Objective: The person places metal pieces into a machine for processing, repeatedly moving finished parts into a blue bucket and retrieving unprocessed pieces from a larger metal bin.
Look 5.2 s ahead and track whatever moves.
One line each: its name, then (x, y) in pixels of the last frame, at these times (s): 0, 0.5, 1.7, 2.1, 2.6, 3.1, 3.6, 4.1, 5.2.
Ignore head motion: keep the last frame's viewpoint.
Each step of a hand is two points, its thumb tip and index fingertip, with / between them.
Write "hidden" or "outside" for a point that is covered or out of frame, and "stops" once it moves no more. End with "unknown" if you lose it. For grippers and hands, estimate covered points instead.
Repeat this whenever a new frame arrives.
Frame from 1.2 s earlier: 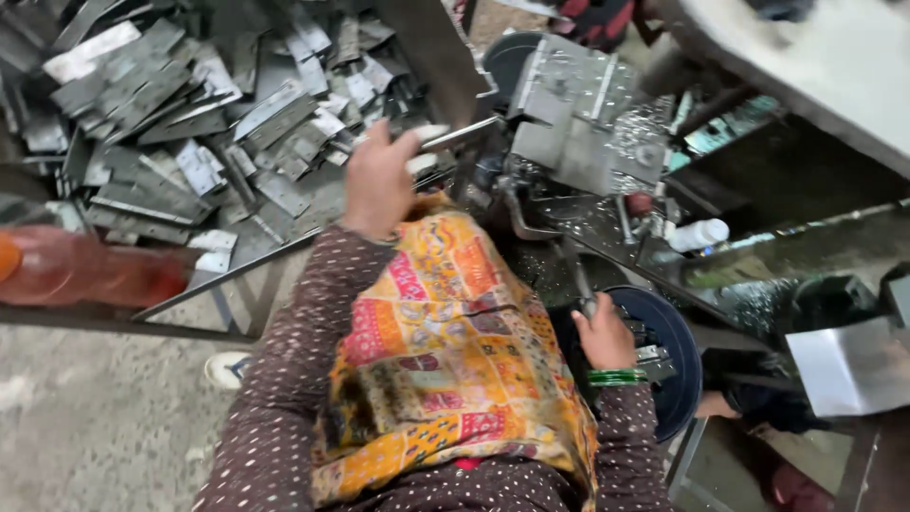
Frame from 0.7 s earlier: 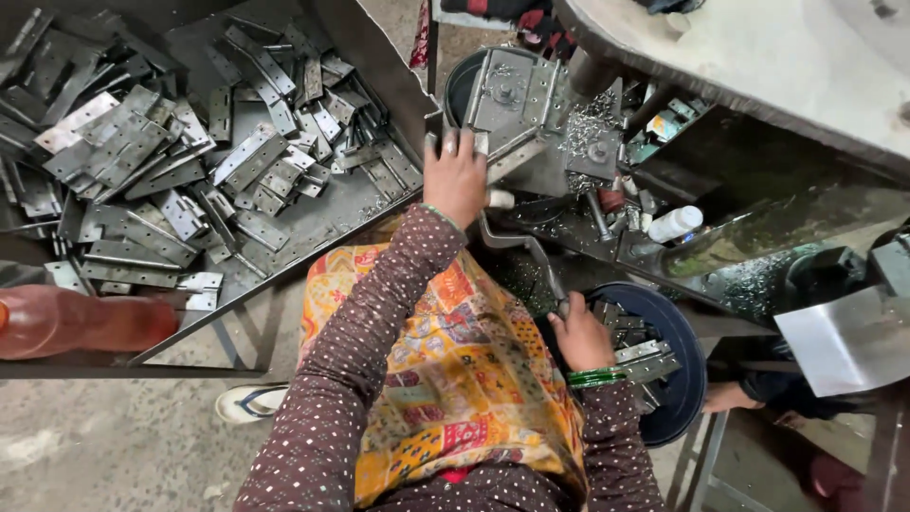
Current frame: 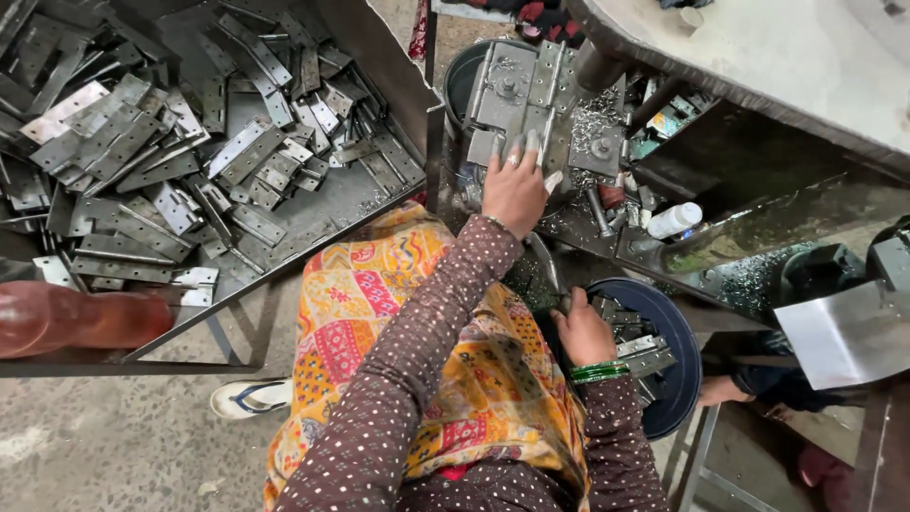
steel hinge: (536, 138) (540, 126) (545, 115) (548, 120) (554, 96) (553, 83) (550, 85) (552, 87) (526, 139)
left hand: (540, 183)/(533, 169) (539, 182)/(533, 168) (540, 161)/(531, 155) (541, 167)/(536, 158) (543, 154)/(542, 153) (544, 129)/(542, 130) (548, 136)/(535, 139) (540, 146)/(535, 151) (542, 179)/(513, 161)
right hand: (553, 311)/(576, 291) (539, 319)/(553, 295) (530, 316)/(548, 308) (545, 328)/(567, 314) (537, 316)/(557, 294) (545, 318)/(567, 297) (543, 321)/(560, 308) (551, 316)/(572, 297) (556, 307)/(576, 291)

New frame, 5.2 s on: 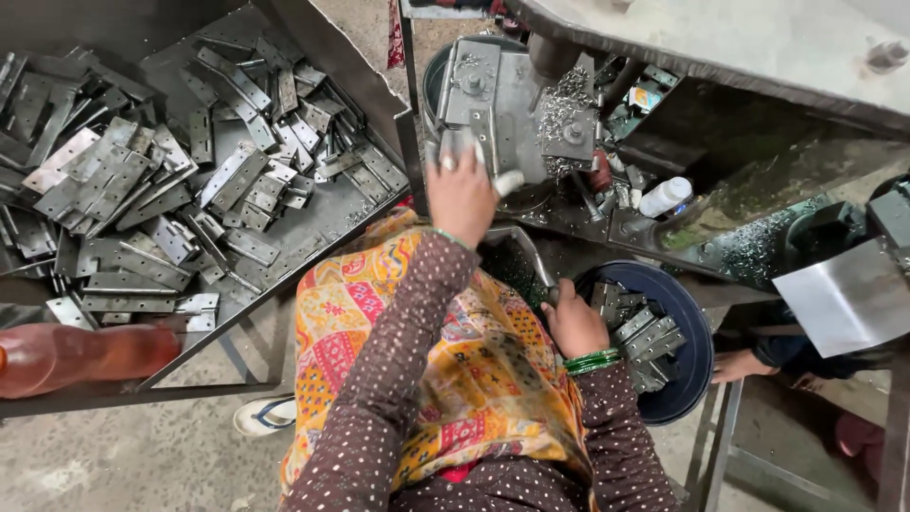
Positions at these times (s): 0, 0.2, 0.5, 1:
steel hinge: (492, 142) (511, 142) (517, 132) (518, 122)
left hand: (511, 180)/(483, 164) (521, 182)/(505, 174) (521, 180)/(509, 173) (516, 171)/(511, 164)
right hand: (544, 304)/(563, 285) (543, 305)/(562, 287) (536, 317)/(550, 300) (551, 315)/(568, 292)

